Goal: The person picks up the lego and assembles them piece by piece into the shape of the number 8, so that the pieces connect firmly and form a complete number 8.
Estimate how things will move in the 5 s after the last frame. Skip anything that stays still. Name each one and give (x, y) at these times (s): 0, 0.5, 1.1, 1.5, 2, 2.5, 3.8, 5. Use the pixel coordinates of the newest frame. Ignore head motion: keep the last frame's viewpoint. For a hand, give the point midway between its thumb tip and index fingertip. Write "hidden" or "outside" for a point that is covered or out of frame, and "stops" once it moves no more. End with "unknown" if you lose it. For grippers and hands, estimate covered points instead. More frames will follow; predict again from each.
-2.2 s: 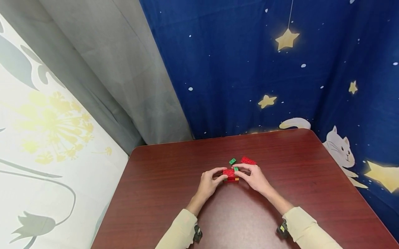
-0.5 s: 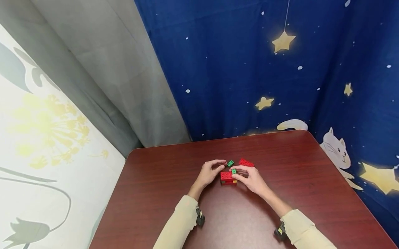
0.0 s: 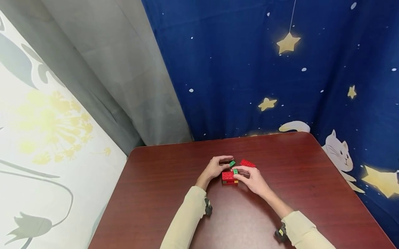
small green lego brick: (232, 163) (232, 164) (234, 165) (230, 165) (226, 165) (224, 169) (224, 175) (224, 173)
left hand: (229, 162) (231, 164) (231, 165) (228, 163) (223, 163) (221, 168) (223, 173) (223, 174)

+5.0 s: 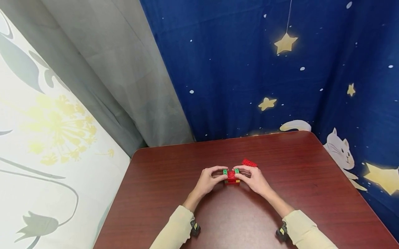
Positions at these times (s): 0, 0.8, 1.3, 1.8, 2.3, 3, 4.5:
long red lego brick: (249, 163) (249, 163) (249, 163) (249, 163) (248, 163) (249, 163) (239, 162)
right hand: (231, 173) (231, 172) (231, 173) (231, 173) (246, 164) (249, 165) (240, 163)

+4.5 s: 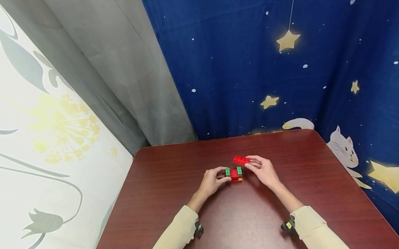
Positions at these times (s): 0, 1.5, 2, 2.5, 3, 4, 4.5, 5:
long red lego brick: (241, 160) (234, 169) stops
right hand: (242, 162) (234, 169) stops

